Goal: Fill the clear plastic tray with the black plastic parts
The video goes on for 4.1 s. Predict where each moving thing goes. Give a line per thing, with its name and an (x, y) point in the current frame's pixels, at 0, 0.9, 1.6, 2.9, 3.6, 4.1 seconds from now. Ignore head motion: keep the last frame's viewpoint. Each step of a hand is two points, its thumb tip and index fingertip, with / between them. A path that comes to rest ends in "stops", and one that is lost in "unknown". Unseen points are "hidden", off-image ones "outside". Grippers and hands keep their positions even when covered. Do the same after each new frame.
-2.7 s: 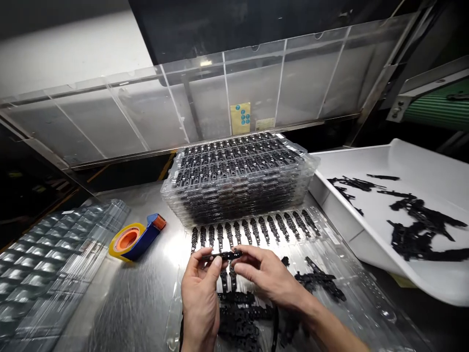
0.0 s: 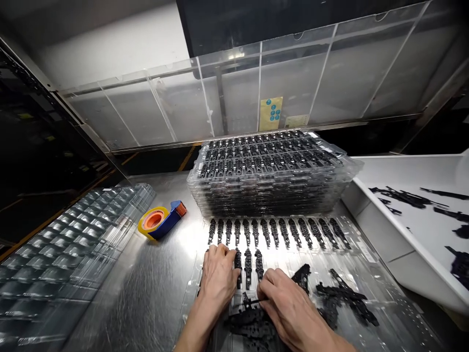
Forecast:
black plastic part: hidden hidden (302, 278) (301, 285) (284, 268) (286, 267)
left hand: (234, 268)/(238, 256) (212, 267)/(213, 259) (244, 268)/(249, 261) (303, 299)/(296, 287) (273, 306)/(279, 299) (280, 314)/(287, 312)
right hand: (269, 298)/(262, 304) (269, 258)/(265, 255) (311, 269)/(312, 278) (306, 270)/(291, 263) (283, 256)/(278, 247) (315, 286)/(309, 281)

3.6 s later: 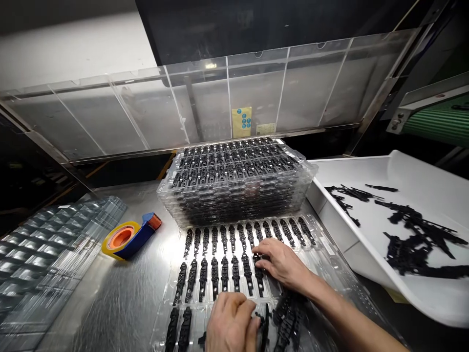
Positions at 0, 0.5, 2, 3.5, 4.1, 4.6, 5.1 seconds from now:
black plastic part: hidden (291, 285) (274, 268) stops
black plastic part: hidden hidden (291, 296) (284, 270) stops
black plastic part: hidden hidden hidden (320, 271) (293, 265) (295, 270) (295, 270)
black plastic part: hidden hidden hidden (286, 302) (278, 292) (278, 292) (287, 293)
left hand: (247, 314)/(253, 306) (256, 320)/(263, 317) (281, 309)/(286, 301) (289, 306)/(287, 308) (283, 300)/(275, 291) (283, 292)/(272, 283) (296, 297)/(279, 285)
right hand: (258, 260)/(253, 252) (285, 286)/(280, 282) (294, 285)/(285, 283) (318, 273)/(313, 272) (297, 256)/(297, 260) (318, 273)/(315, 277) (331, 297)/(334, 304)

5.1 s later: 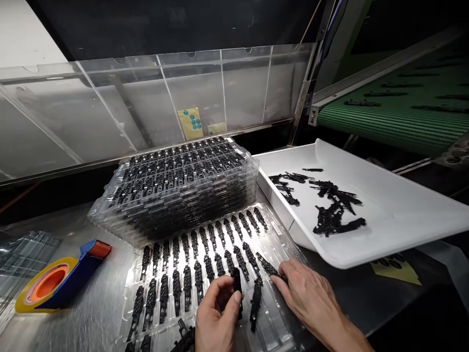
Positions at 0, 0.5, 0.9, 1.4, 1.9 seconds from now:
black plastic part: (269, 267) (272, 247) (260, 255) stops
black plastic part: (237, 286) (228, 292) (224, 296) (230, 292) (267, 277)
left hand: (241, 288)/(233, 280) (232, 293)/(225, 286) (226, 297)/(220, 289) (233, 293)/(226, 286) (266, 284)/(267, 278)
right hand: (278, 274)/(281, 279) (273, 237)/(263, 240) (256, 242)/(248, 235) (261, 248)/(254, 246) (276, 266)/(269, 260)

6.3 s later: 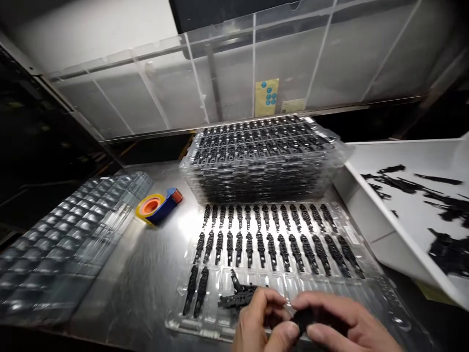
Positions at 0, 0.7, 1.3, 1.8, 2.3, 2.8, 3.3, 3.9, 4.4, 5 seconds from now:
black plastic part: (304, 319) (215, 284) (211, 287) stops
black plastic part: hidden hidden hidden hidden (223, 321) (220, 293) (223, 295) (229, 285) stops
black plastic part: hidden hidden (217, 326) (214, 336) (210, 347) (185, 317) (191, 310) (204, 299) (228, 287) (242, 284)
black plastic part: hidden hidden hidden hidden hidden (236, 305) (236, 305) (240, 298) (258, 306) (258, 306)
black plastic part: hidden hidden hidden hidden hidden (262, 305) (262, 305) (264, 300) (265, 296) (272, 286)
left hand: (290, 332)/(282, 304) (255, 309)/(258, 318) (215, 326)/(215, 316) unknown
right hand: (310, 320)/(297, 300) (216, 272)/(220, 271) (214, 272)/(221, 278) (218, 279)/(223, 284) (228, 314)/(225, 317) (220, 273)/(229, 281) (222, 278)/(221, 278) (237, 290)/(234, 293) (283, 294)/(271, 294) (290, 298)/(276, 294)

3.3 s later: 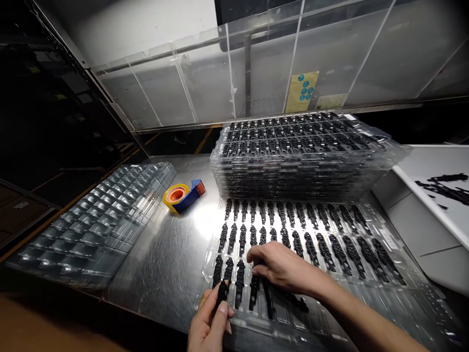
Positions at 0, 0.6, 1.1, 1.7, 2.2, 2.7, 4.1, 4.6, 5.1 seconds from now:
black plastic part: (222, 295) (234, 287) (259, 280) (274, 280) stops
black plastic part: (268, 298) (270, 293) (292, 304) (292, 304) (290, 306) (289, 309) (283, 282) (282, 277) (282, 277)
black plastic part: (298, 303) (301, 299) (303, 295) (310, 286) (308, 293) (304, 293) (302, 279) stops
black plastic part: hidden hidden hidden hidden hidden hidden hidden (343, 296) (330, 306)
black plastic part: hidden hidden hidden hidden hidden hidden hidden (383, 313) (368, 326)
left hand: (227, 298)/(228, 284) (232, 293)/(232, 283) (255, 297)/(262, 277) (271, 306)/(278, 290) unknown
right hand: (253, 270)/(250, 270) (266, 284)/(263, 287) (325, 296)/(309, 294) (332, 302)/(314, 294) (331, 330)/(306, 310) (315, 317)/(298, 294) unknown

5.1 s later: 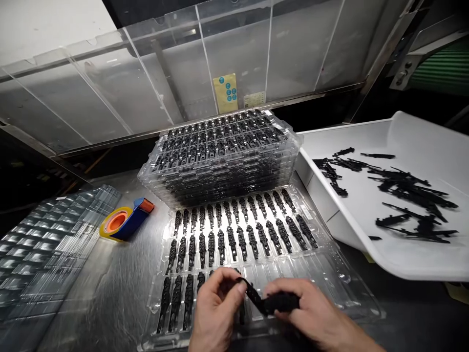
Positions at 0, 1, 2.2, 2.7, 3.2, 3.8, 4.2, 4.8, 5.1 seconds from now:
black plastic part: (254, 296) (254, 285) (252, 281) (255, 274) (265, 287) stops
black plastic part: (282, 302) (298, 288) (291, 285) (291, 282) (268, 279) (268, 291) (268, 289) (276, 266) (287, 262)
left hand: (248, 283)/(242, 283) (259, 314)/(258, 310) (253, 306)/(261, 294) (251, 294)/(260, 279) (252, 283)/(260, 277) (258, 278)/(268, 272) (260, 282)/(268, 279) (284, 285)/(292, 282) (291, 282)/(299, 274)
right hand: (276, 309)/(271, 309) (301, 294)/(290, 292) (298, 290)/(287, 289) (301, 288)/(285, 284) (295, 277)/(282, 260) (288, 275)/(277, 259) (279, 278)/(266, 256) (294, 257)/(281, 241) (329, 280)/(303, 262)

